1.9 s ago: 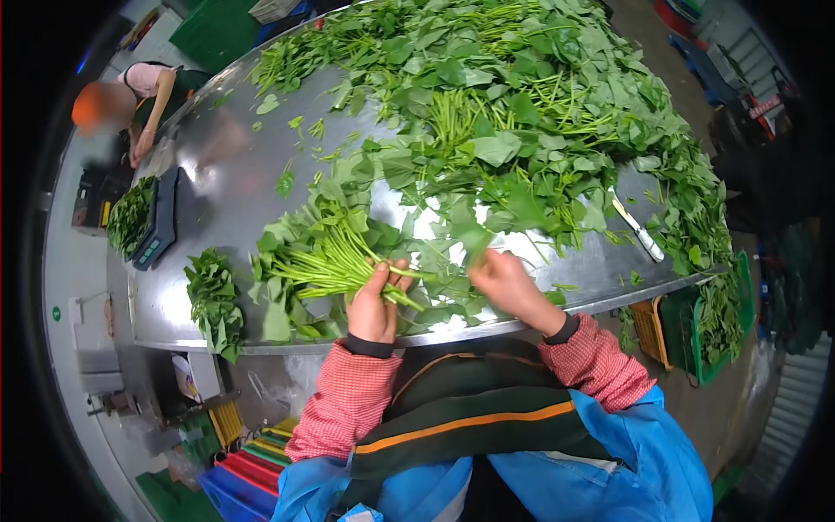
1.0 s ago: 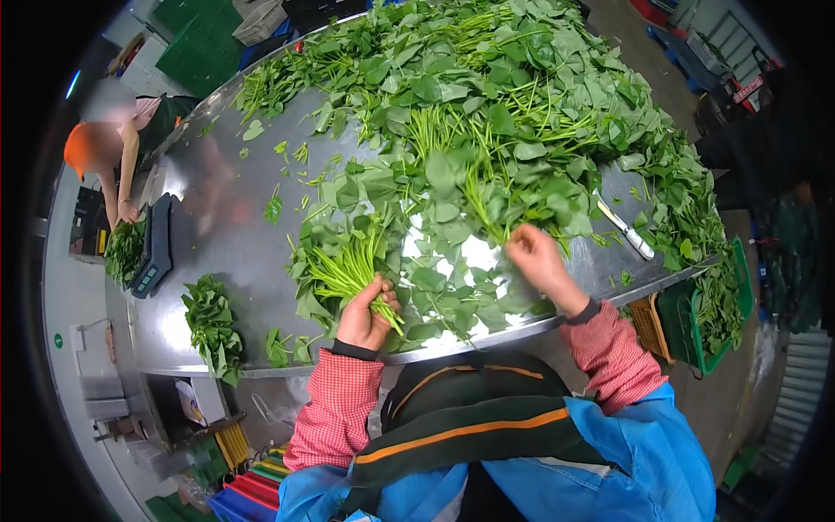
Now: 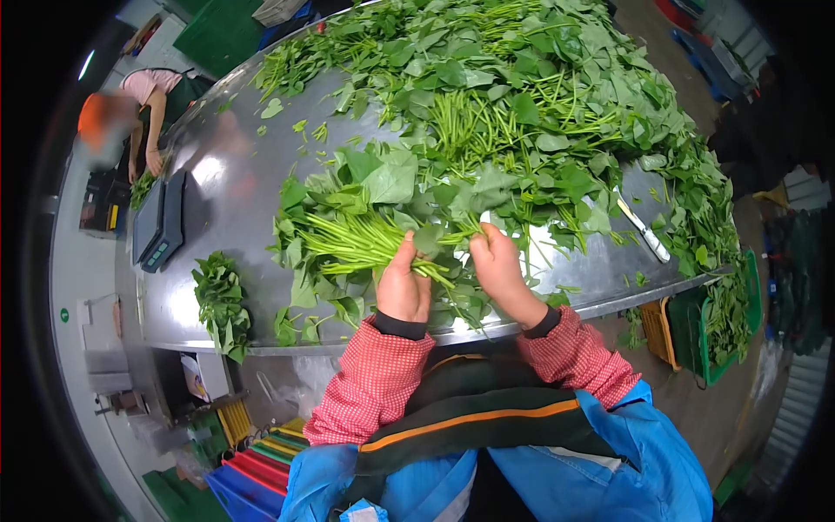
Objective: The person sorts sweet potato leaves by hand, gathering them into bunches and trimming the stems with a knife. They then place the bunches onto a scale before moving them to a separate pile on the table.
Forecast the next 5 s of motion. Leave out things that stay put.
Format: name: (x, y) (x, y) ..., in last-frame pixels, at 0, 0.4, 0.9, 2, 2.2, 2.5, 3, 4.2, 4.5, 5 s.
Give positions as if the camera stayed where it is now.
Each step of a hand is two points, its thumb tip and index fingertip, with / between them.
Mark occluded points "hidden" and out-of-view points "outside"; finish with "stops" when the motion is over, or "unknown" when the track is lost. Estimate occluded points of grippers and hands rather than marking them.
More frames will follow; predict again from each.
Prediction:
bunch of sweet potato leaves: (355, 238) (226, 271) (322, 245) (336, 256) (337, 257) (344, 253) (370, 264) (347, 238) (385, 237) (428, 237)
left hand: (408, 234)/(416, 226) (277, 244)/(289, 252) (362, 250)/(376, 243) (372, 254)/(374, 257) (375, 251)/(377, 252) (384, 253)/(386, 252) (410, 272)/(426, 268) (392, 250)/(397, 250) (426, 254)/(430, 259) (483, 269)/(486, 263)
right hand: (477, 238)/(474, 243) (546, 210)/(531, 220) (391, 266)/(405, 240) (409, 280)/(417, 276) (410, 270)/(417, 263) (421, 254)/(425, 255) (427, 294)/(436, 296) (465, 304)/(469, 286) (528, 241)/(539, 236) (504, 246)/(503, 243)

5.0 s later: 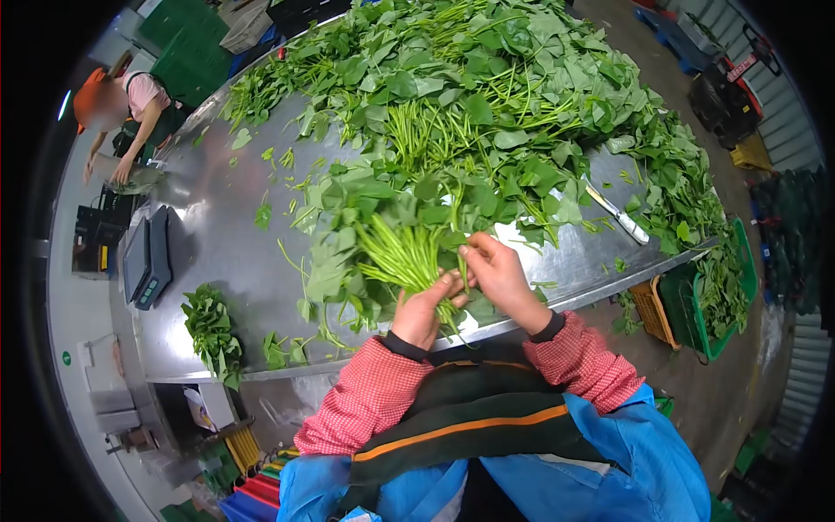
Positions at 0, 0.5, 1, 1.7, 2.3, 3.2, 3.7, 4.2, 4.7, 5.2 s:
bunch of sweet potato leaves: (389, 251) (372, 252) (367, 234) (415, 248) (378, 226) (397, 254) (338, 303) (217, 219) (212, 205) (211, 200)
bunch of sweet potato leaves: (213, 334) (213, 334) (213, 334) (213, 334) (213, 334) (213, 334) (213, 334) (202, 333) (229, 332) (202, 295)
left hand: (445, 276)/(450, 269) (417, 267)/(416, 263) (414, 252)/(419, 250) (464, 274)/(471, 277) (433, 246)/(433, 240) (409, 305)/(419, 296) (274, 352)/(279, 352) (162, 347)/(167, 343) (199, 355)/(206, 353) (183, 302)/(182, 297)
right hand: (464, 250)/(464, 248) (475, 338)/(479, 326) (546, 209)/(549, 211) (497, 253)/(504, 242) (499, 284)/(514, 277) (416, 392)/(383, 342) (285, 346)/(232, 308) (168, 243)/(145, 225) (174, 248)/(162, 229) (179, 288)/(182, 274)

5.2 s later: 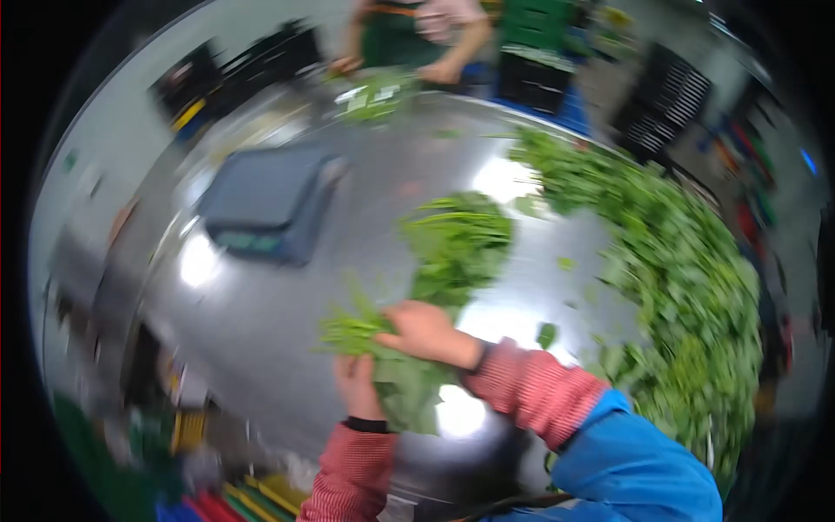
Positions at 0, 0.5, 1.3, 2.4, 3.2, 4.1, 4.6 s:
bunch of sweet potato leaves: (398, 363) (403, 344) stops
white-handled knife: (711, 446) (711, 446) (711, 446) (711, 446) (711, 446) (710, 428) (705, 432)
large bundle of sweet potato leaves: hidden (716, 357) (708, 355) (725, 367) (714, 432) (695, 464) (695, 466)
left hand: (368, 357)/(360, 342) (356, 386)/(328, 367) (687, 354)/(668, 356) (701, 395)/(703, 380) (719, 411)/(722, 391) (704, 444)/(701, 438) (704, 449)/(704, 443)
right hand: (381, 338)/(390, 316) (574, 388)/(588, 365) (699, 374)/(708, 371) (732, 379)/(728, 375) (738, 418)/(738, 403) (716, 437)/(720, 438) (711, 440)/(714, 440)

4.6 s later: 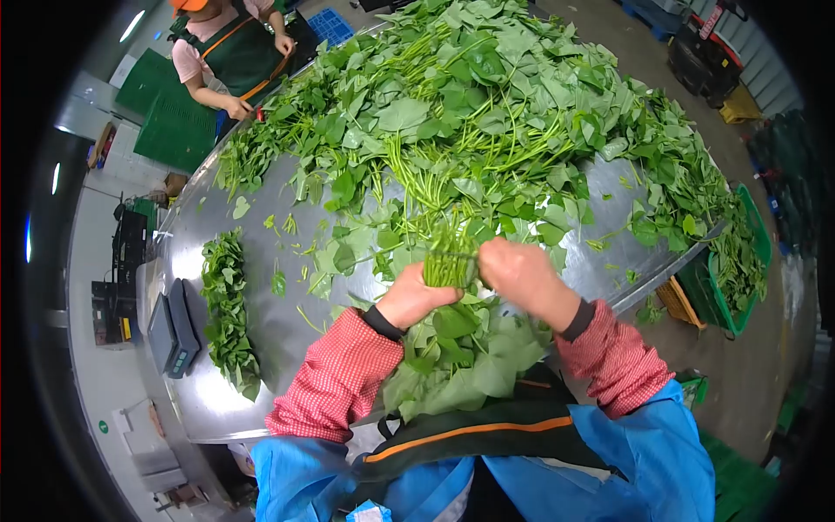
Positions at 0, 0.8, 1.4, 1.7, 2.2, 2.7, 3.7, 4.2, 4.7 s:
white-handled knife: (475, 257) (571, 242) (599, 234) stops
large bundle of sweet potato leaves: (454, 326) (376, 330) (397, 298) (373, 302) stops
bunch of sweet potato leaves: hidden hidden hidden hidden hidden (327, 330) (309, 374) (311, 353) (294, 349)
left hand: (457, 294)/(462, 282) (360, 302)/(358, 282) (374, 364)/(372, 337) (373, 348)/(366, 339) (351, 350)/(360, 351) (338, 371)/(346, 367) (322, 363)/(328, 358) (315, 357)/(330, 358) (326, 357)/(334, 356)
right hand: (491, 263)/(495, 262) (568, 246)/(574, 247) (541, 270)/(548, 255) (404, 330)/(420, 328) (394, 329)/(397, 324) (363, 418)/(359, 412) (348, 397)/(355, 394) (384, 331)/(398, 324) (353, 365)/(363, 362)

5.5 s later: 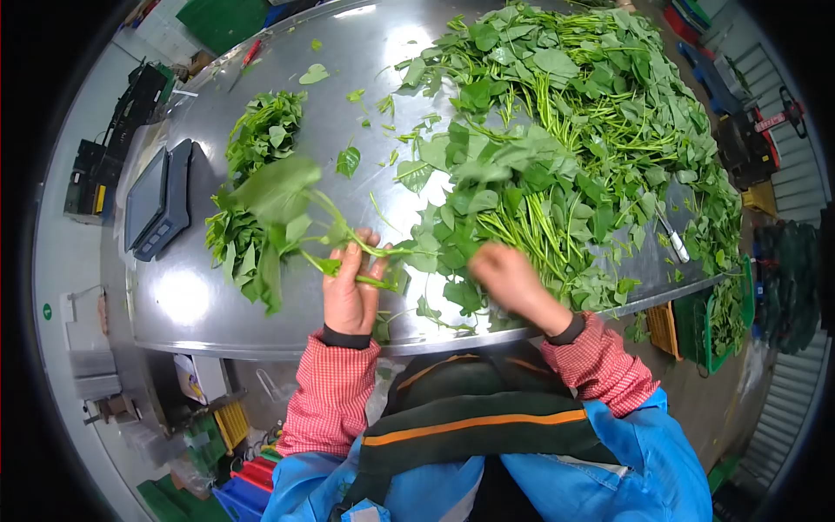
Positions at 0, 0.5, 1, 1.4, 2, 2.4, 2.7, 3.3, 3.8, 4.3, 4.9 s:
bunch of sweet potato leaves: (307, 241) (400, 235) (370, 216) (391, 246) (370, 237) (347, 223) (392, 237) (371, 213) (397, 232) (379, 220) (411, 226)
left hand: (353, 244)/(356, 240) (408, 250)/(421, 258) (405, 246)/(415, 246) (418, 273)/(419, 273) (401, 273)/(402, 265) (367, 252)/(366, 251) (410, 258)/(417, 262) (406, 221)/(405, 218) (417, 253)/(423, 251) (406, 241)/(416, 245) (442, 242)/(446, 248)
right hand: (471, 261)/(477, 266) (518, 243)/(529, 244) (504, 239)/(516, 230) (439, 286)/(452, 278) (421, 265)/(421, 280) (426, 310)/(442, 306) (488, 233)/(500, 236) (477, 281)/(485, 277) (455, 271)/(464, 274) (523, 218)/(528, 220) (442, 333)/(440, 325)

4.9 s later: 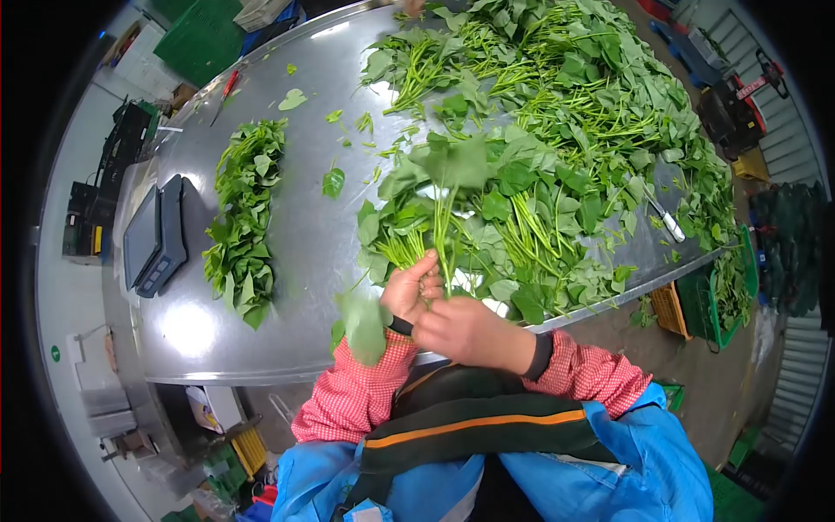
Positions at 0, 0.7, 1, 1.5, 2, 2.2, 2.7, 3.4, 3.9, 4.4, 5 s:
bunch of sweet potato leaves: (398, 240) (390, 220) (334, 228) (361, 250) (391, 239) (392, 245) (379, 248) (379, 242) (337, 256) (364, 233) (340, 233)
left hand: (430, 252)/(435, 258) (421, 253)/(429, 253) (373, 250)/(378, 248) (385, 264)/(398, 260) (425, 262)/(430, 255) (428, 267)/(430, 260) (408, 274)/(413, 271) (423, 264)/(431, 252) (370, 262)/(376, 261) (417, 250)/(415, 241) (370, 239)/(382, 243)
right hand: (438, 342)/(434, 334) (454, 257)/(453, 257) (491, 223)/(489, 216) (454, 223)/(468, 224) (438, 267)/(448, 260) (446, 280)/(452, 275) (493, 279)/(505, 279) (484, 257)/(500, 252) (475, 273)/(483, 267) (467, 247)/(473, 242) (461, 289)/(473, 285)

